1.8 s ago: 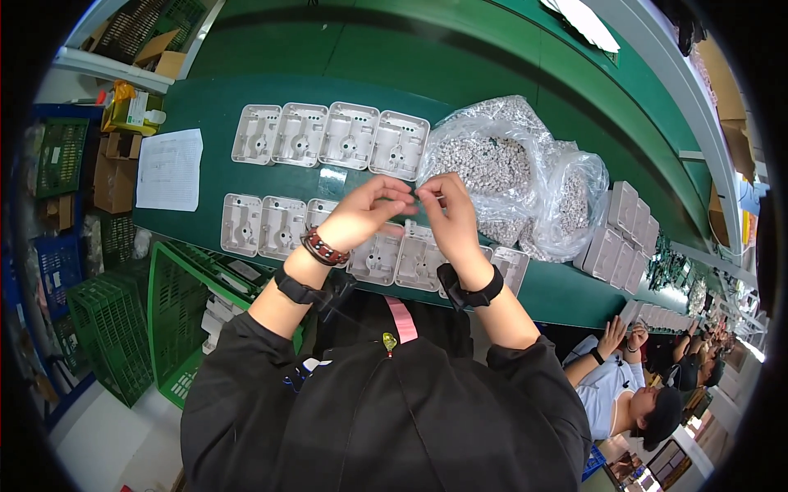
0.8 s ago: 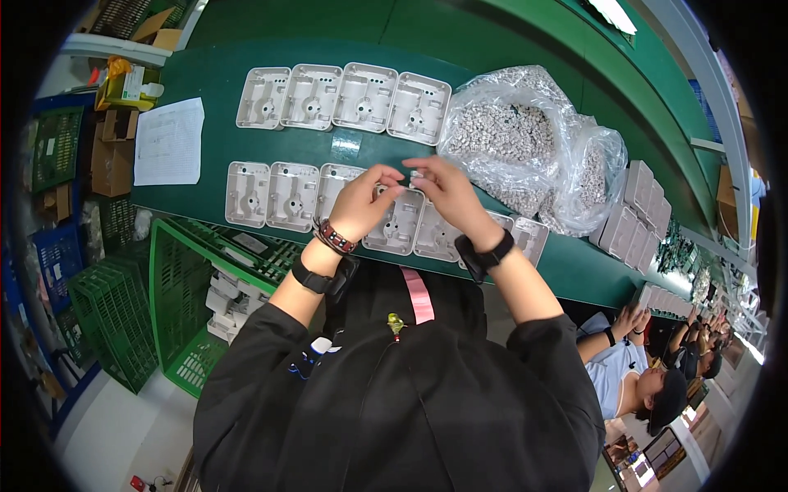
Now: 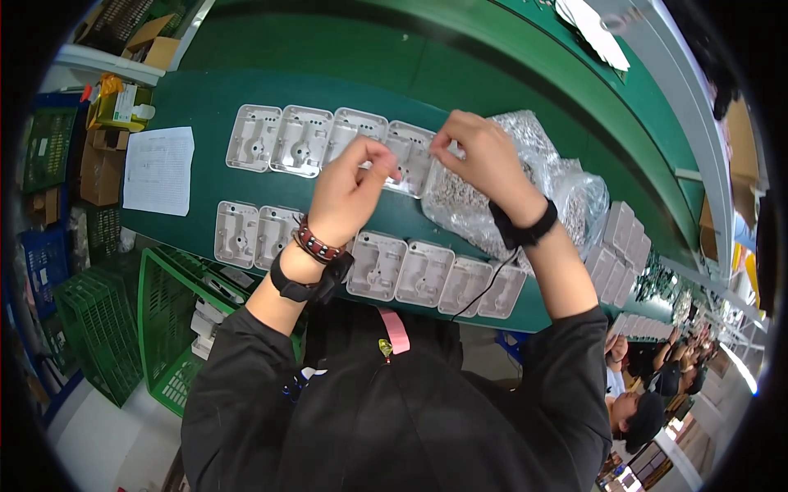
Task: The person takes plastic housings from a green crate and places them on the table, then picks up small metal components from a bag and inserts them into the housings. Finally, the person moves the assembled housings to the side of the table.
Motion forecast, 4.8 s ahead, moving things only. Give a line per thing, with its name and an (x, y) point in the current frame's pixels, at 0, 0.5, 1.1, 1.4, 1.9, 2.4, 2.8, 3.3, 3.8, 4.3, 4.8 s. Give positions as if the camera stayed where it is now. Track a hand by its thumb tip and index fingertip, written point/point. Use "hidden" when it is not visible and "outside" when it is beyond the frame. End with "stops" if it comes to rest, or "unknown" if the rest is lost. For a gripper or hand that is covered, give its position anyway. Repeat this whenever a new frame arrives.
small grey button component: hidden hidden (337, 200) (351, 184) (361, 198) hidden hidden hidden hidden hidden hidden
left hand: (393, 165)/(391, 165) (326, 194)/(326, 186) (343, 209)/(349, 187) (356, 189)/(359, 178) (354, 198)/(362, 189) (322, 168)/(322, 153) (292, 171)/(291, 158) (290, 174)/(292, 165) (336, 166)/(340, 161) (398, 236)/(400, 232) (392, 197)/(406, 203)
right hand: (438, 156)/(443, 153) (424, 143)/(428, 144) (422, 146)/(423, 144) (407, 166)/(401, 155) (369, 203)/(371, 189) (372, 135)/(374, 130) (373, 130)/(375, 130) (421, 136)/(412, 128) (499, 189)/(504, 183) (519, 185)/(525, 185) (487, 178)/(487, 175)

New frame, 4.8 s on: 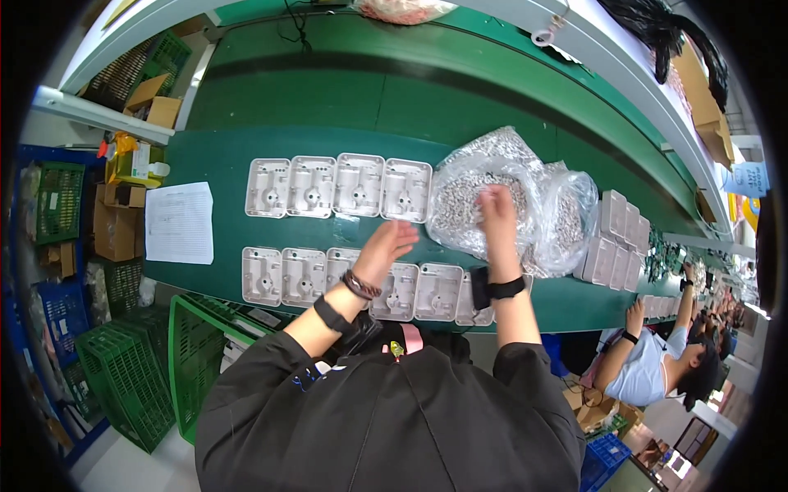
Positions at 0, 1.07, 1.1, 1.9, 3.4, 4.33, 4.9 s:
small grey button component: hidden (445, 212) (445, 213) (369, 225) hidden hidden hidden
small grey button component: hidden (421, 233) (421, 232) (347, 236) (273, 208) (284, 232) hidden
left hand: (401, 226)/(414, 229) (445, 225)/(443, 209) (444, 226)/(441, 208) (371, 235)/(364, 230) (275, 208)/(277, 201) (283, 220)/(294, 205) (261, 211)/(268, 206)
right hand: (481, 196)/(481, 194) (457, 202)/(453, 198) (456, 202)/(452, 198) (384, 229)/(381, 218) (337, 167)/(334, 165) (289, 226)/(284, 216) (295, 173)/(295, 168)

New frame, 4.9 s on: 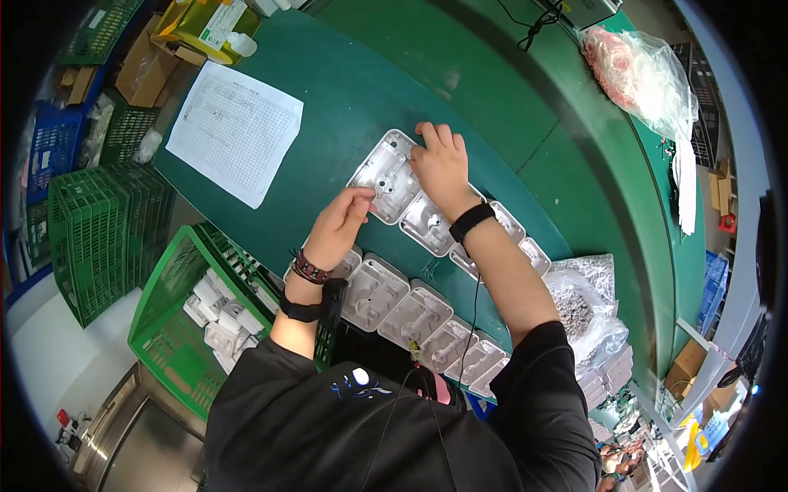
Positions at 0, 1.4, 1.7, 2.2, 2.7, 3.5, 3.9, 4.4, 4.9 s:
small flat grey component: hidden hidden hidden hidden hidden (558, 426) (543, 420) (530, 417) hidden
left hand: (365, 201)/(372, 194) (479, 399)/(487, 393) (502, 408)/(508, 403) (527, 420)/(529, 414) (549, 400)/(554, 407) (546, 403)/(542, 412) (540, 423)/(537, 419) (530, 416)/(521, 421) (501, 380)/(497, 372)
right hand: (416, 162)/(419, 157) (574, 333)/(584, 330) (570, 329)/(577, 325) (592, 336)/(591, 337) (542, 429)/(543, 426) (568, 424)/(563, 414) (557, 419)/(545, 401) (521, 419)/(528, 413) (528, 374)/(530, 372)

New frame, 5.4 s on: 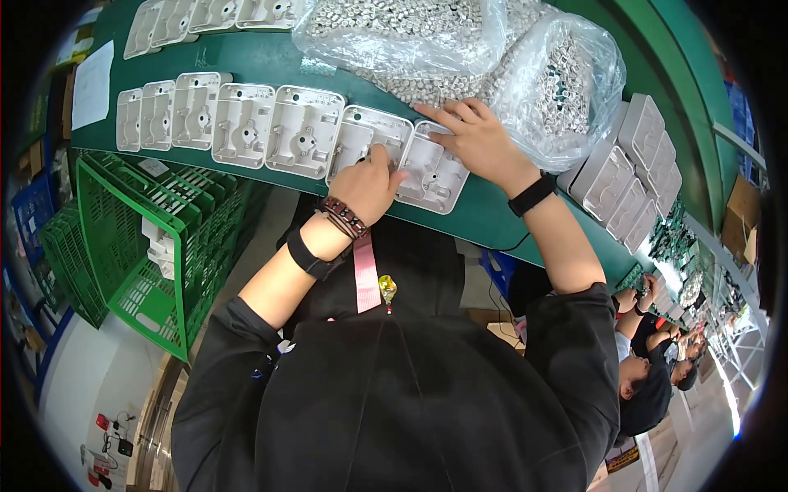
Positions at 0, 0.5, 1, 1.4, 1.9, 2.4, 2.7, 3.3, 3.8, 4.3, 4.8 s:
small flat grey component: hidden hidden hidden (354, 186) (353, 179) (362, 189) (376, 128) hidden hidden hidden hidden
small flat grey component: hidden hidden hidden hidden hidden hidden hidden hidden hidden (298, 171) (318, 166)
left hand: (400, 175)/(382, 158) (360, 163)/(399, 140) (364, 184)/(370, 199) (347, 175)/(348, 203) (350, 174)/(346, 200) (351, 163)/(362, 208) (348, 154)/(339, 155) (346, 159)/(334, 153) (337, 154)/(328, 150) (282, 111)/(332, 144) (315, 167)/(317, 165)
right hand: (446, 141)/(439, 138) (383, 193)/(378, 178) (365, 192)/(371, 186) (396, 186)/(397, 170) (437, 155)/(442, 141) (363, 199)/(367, 187) (384, 137)/(379, 132) (382, 129)/(379, 126) (390, 129)/(378, 121) (312, 170)/(314, 158) (320, 167)/(324, 156)

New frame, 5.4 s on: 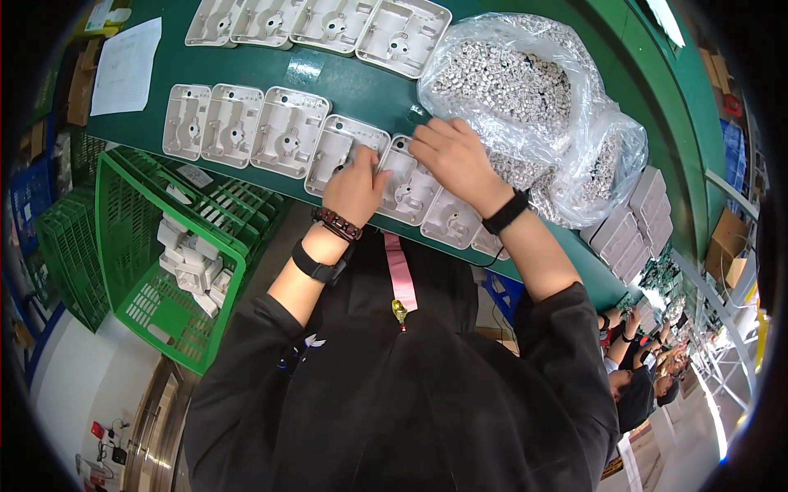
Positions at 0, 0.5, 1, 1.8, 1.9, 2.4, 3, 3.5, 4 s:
left hand: (389, 174)/(374, 167) (384, 175)/(369, 164) (333, 124)/(388, 144) (331, 158)/(332, 173) (329, 153)/(329, 162) (326, 158)/(314, 143) (287, 135)/(308, 110) (279, 125)/(304, 107) (278, 129)/(281, 150)
right hand: (423, 158)/(419, 152) (423, 154)/(415, 149) (355, 191)/(359, 172) (332, 174)/(339, 164) (334, 164)/(340, 155) (353, 133)/(351, 131) (307, 169)/(303, 150) (306, 154)/(305, 138) (287, 127)/(290, 121)

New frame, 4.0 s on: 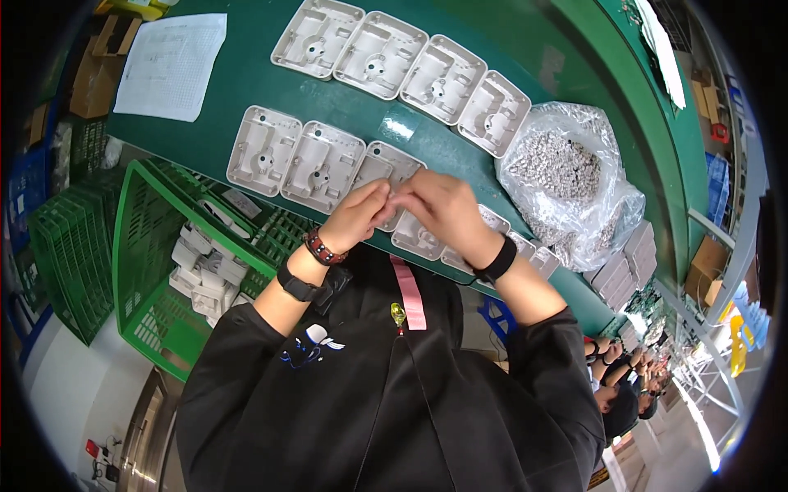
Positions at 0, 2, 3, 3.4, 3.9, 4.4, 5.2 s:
left hand: (385, 187)/(385, 206) (336, 143)/(356, 129) (309, 156)/(298, 147) (306, 162)/(300, 150) (259, 142)/(285, 130) (275, 141)/(311, 140) (249, 142)/(244, 139)
right hand: (407, 192)/(411, 187) (354, 197)/(353, 181) (331, 135)/(331, 133) (331, 138)/(333, 137) (339, 140)/(326, 131) (313, 169)/(315, 159) (276, 121)/(270, 116)

